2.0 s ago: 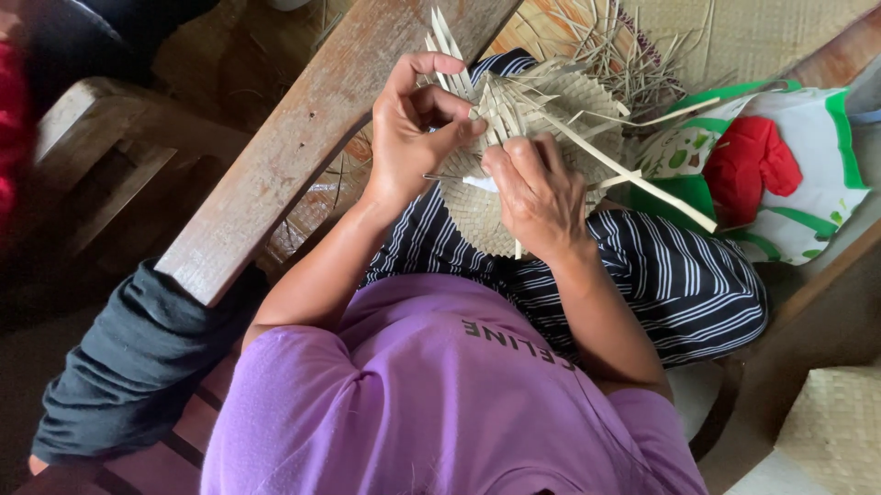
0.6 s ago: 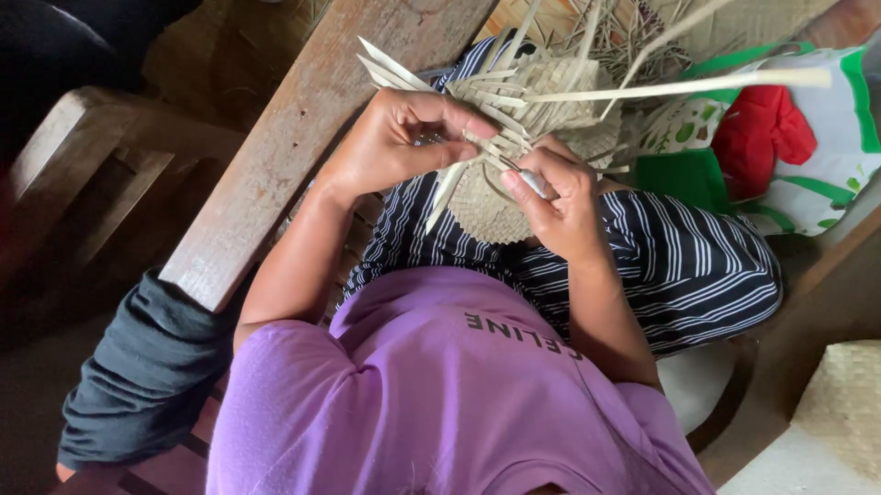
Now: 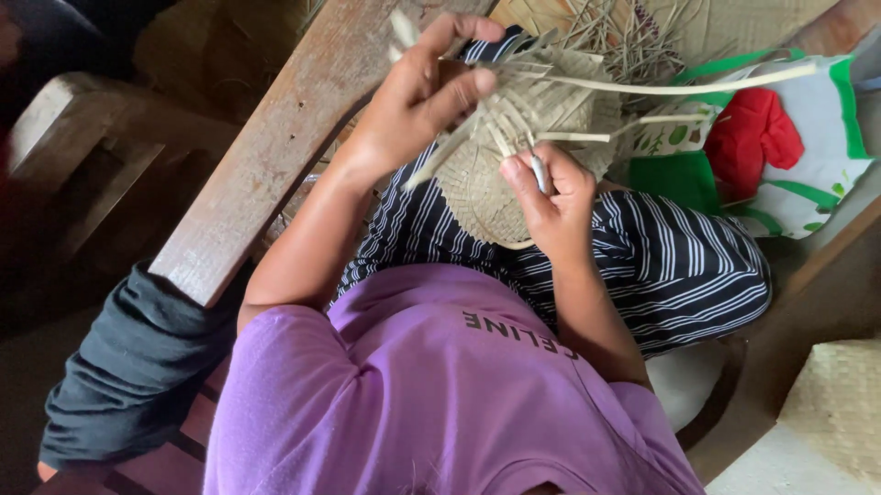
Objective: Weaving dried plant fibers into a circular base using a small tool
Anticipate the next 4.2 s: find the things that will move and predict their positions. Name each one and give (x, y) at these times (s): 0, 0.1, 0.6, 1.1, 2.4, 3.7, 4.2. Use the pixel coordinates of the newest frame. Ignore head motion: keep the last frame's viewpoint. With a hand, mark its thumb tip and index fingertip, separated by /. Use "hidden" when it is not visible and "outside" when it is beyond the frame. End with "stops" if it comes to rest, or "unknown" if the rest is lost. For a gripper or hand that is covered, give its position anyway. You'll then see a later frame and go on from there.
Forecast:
partly woven straw piece with loose strips: (537, 107) (538, 97) (542, 93) (546, 85) (544, 81) (571, 101) (578, 132)
small metal tool with white handle: (538, 170) (543, 161) (513, 144) hidden (518, 131) hidden hidden
left hand: (497, 93)/(499, 49) (508, 122)/(493, 35) (505, 95)/(483, 78) (483, 84)/(499, 71) (503, 104)/(507, 95) (522, 112)/(530, 117) (546, 163)/(534, 160)
right hand: (512, 162)/(530, 192) (513, 155)/(515, 175) (538, 175)/(519, 135) (550, 170)/(531, 124) (543, 169)/(523, 132) (570, 178)/(546, 141) (579, 218)/(568, 178)

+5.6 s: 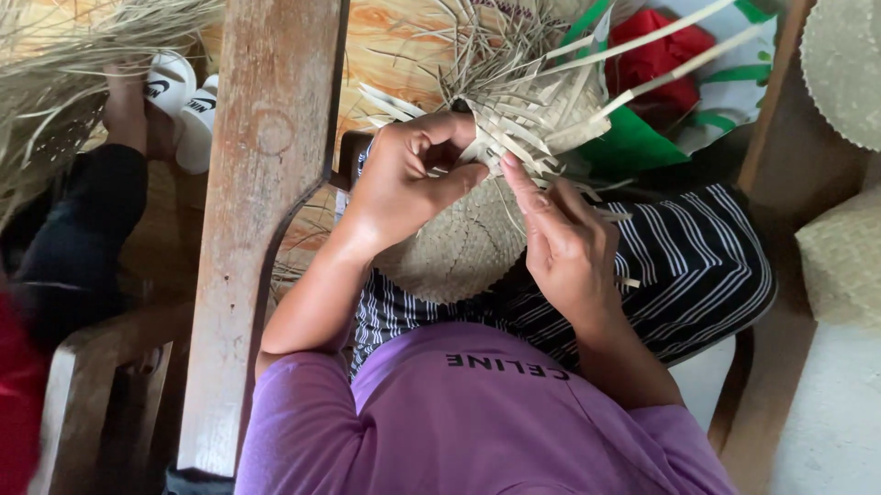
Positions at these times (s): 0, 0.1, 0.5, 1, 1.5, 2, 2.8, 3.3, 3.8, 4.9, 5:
partly woven straw piece with loose strips: (534, 121) (540, 122) (544, 127) (547, 104) (535, 123) (540, 127) (517, 158) (510, 167) (507, 162) (499, 194) (503, 192)
small metal tool with white handle: hidden hidden (520, 183) (534, 158) (540, 163) (562, 198) (548, 219) hidden hidden (488, 250) (487, 248)
left hand: (487, 172)/(498, 153) (489, 172)/(500, 152) (503, 190)/(476, 189) (490, 141)/(492, 101) (471, 143)/(471, 102) (488, 172)/(492, 131) (467, 189)/(470, 196) (457, 183)/(465, 179) (449, 171)/(447, 161) (451, 239)/(467, 211) (451, 237)/(464, 208)
right hand: (523, 194)/(498, 158) (532, 198)/(504, 160) (548, 196)/(523, 173) (545, 182)/(544, 157) (586, 206)/(544, 170) (544, 208)/(515, 176) (565, 247)/(498, 196) (526, 239)/(487, 196) (511, 236)/(470, 197) (490, 269)/(475, 237) (490, 266)/(477, 233)

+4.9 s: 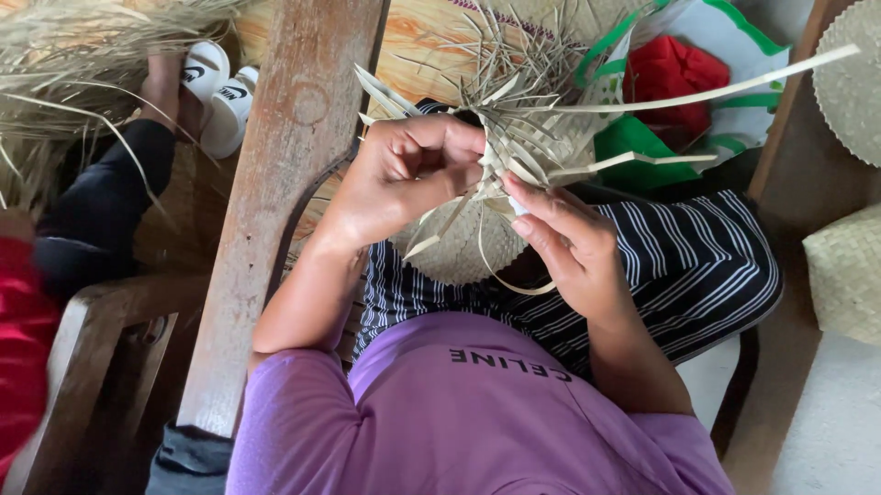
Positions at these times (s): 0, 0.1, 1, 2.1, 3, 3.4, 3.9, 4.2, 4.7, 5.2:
partly woven straw piece with loose strips: (530, 144) (533, 145) (521, 177) (651, 72) (536, 133) (513, 66) (522, 61) (514, 60) (515, 65) (513, 72)
small metal tool with white handle: (513, 201) (512, 201) (500, 219) (644, 130) (552, 157) (526, 114) (526, 115) (515, 111) (508, 122) (504, 127)
left hand: (481, 186)/(499, 157) (481, 184)/(496, 154) (481, 167)/(455, 189) (455, 100)/(430, 60) (396, 144)/(391, 103) (435, 95)/(448, 77) (482, 94)/(504, 84) (490, 103)/(499, 105) (467, 109)/(464, 97) (472, 108)/(472, 98)
right hand: (513, 221)/(503, 186) (513, 220)/(505, 185) (507, 233)/(496, 199) (634, 149)/(647, 91) (545, 172)/(540, 128) (523, 132)/(519, 92) (524, 132)/(524, 94) (521, 127)/(517, 94) (510, 138)/(506, 111) (505, 140)/(498, 114)

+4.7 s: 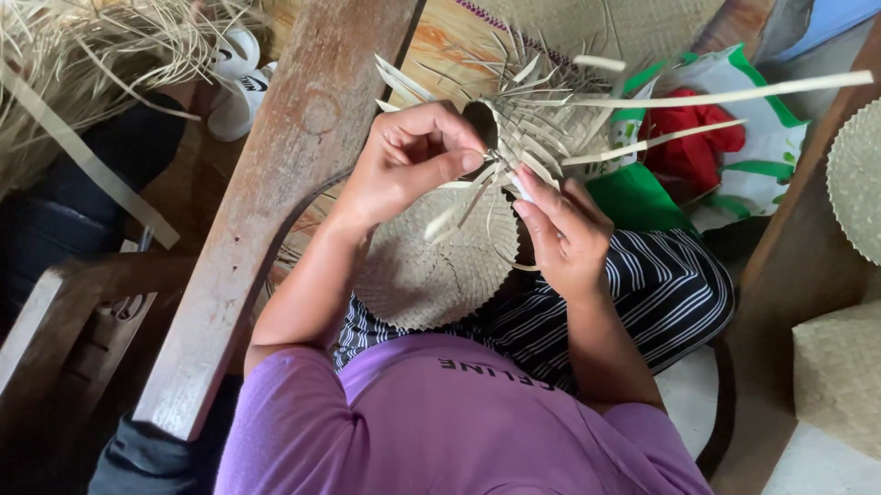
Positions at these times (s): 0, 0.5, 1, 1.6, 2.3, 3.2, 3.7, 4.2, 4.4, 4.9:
partly woven straw piece with loose strips: (537, 131) (534, 138) (516, 139) (496, 152) (440, 160) (433, 162) (436, 163) (438, 166) (436, 168) (443, 168)
small metal tool with white handle: (520, 184) (516, 188) (500, 190) (471, 191) hidden hidden hidden (429, 223) (432, 223) (436, 228)
left hand: (481, 167)/(480, 155) (485, 166)/(488, 156) (468, 169)/(467, 156) (457, 182)/(458, 166) (390, 189)/(389, 186) (391, 196)/(376, 201) (394, 194)/(387, 192) (397, 187)/(389, 185) (407, 217)/(385, 188) (401, 187)/(389, 190)
right hand: (520, 199)/(520, 173) (515, 200)/(512, 176) (502, 203)/(496, 177) (484, 205)/(469, 183) (437, 216)/(423, 202) (443, 219)/(407, 199) (466, 226)/(416, 197) (438, 239)/(419, 201) (442, 236)/(422, 202) (454, 242)/(425, 206)

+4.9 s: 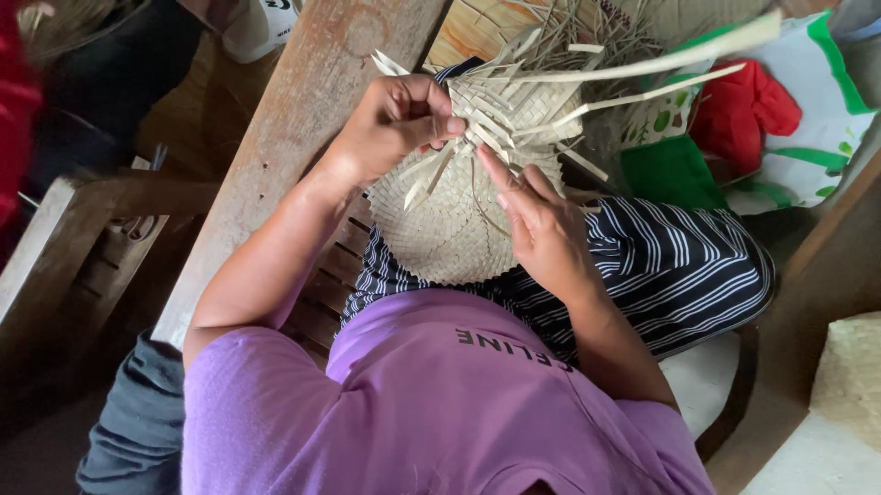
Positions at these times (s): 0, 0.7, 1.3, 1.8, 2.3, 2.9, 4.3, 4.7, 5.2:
partly woven straw piece with loose strips: (512, 110) (522, 109) (527, 101) (524, 109) (575, 86) (601, 83) (640, 92) stops
small metal tool with white handle: (493, 179) (503, 189) (515, 194) (525, 199) (521, 187) (553, 193) (634, 181) (633, 184) (625, 178)
left hand: (462, 127)/(449, 129) (468, 127)/(454, 125) (463, 116)/(454, 113) (465, 118)/(445, 118) (502, 89)/(483, 100) (535, 114)/(508, 87) (585, 161)/(572, 130) (572, 149)/(562, 135) (574, 150)/(573, 148)
right hand: (507, 196)/(487, 152) (519, 206)/(504, 165) (529, 200)/(514, 179) (533, 216)/(531, 185) (529, 205)/(524, 196) (559, 200)/(539, 204) (600, 159)/(601, 159) (598, 160)/(597, 167) (609, 162)/(601, 168)

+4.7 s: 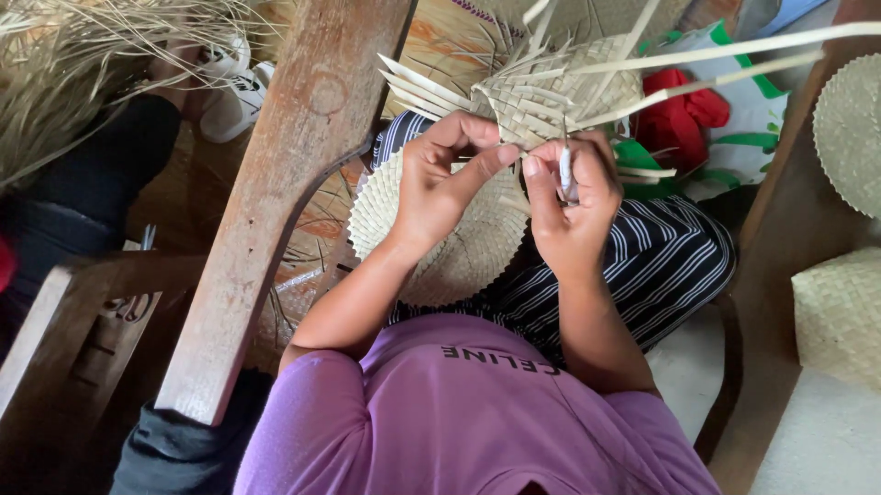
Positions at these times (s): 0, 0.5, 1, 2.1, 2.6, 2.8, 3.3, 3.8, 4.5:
partly woven straw piece with loose strips: (553, 94) (548, 96) (551, 99) (560, 112) (564, 123) (558, 134) (536, 119) (539, 115) (525, 103)
small metal tool with white handle: (566, 168) (558, 164) (564, 161) (644, 174) (653, 203) (644, 199) (832, 198) hidden hidden
left hand: (511, 149)/(501, 140) (511, 148)/(510, 148) (481, 127)/(483, 122) (506, 166)/(504, 144) (514, 179)/(500, 160) (513, 181)/(500, 163) (481, 138)/(482, 130) (485, 140)/(485, 115) (483, 142)/(474, 120)
right hand: (533, 154)/(535, 160) (541, 153)/(538, 160) (552, 156)/(548, 154) (571, 150)/(587, 143) (578, 162)/(594, 158) (588, 141)/(589, 136) (801, 165)/(827, 150) (538, 191)/(516, 153) (535, 191)/(507, 142)

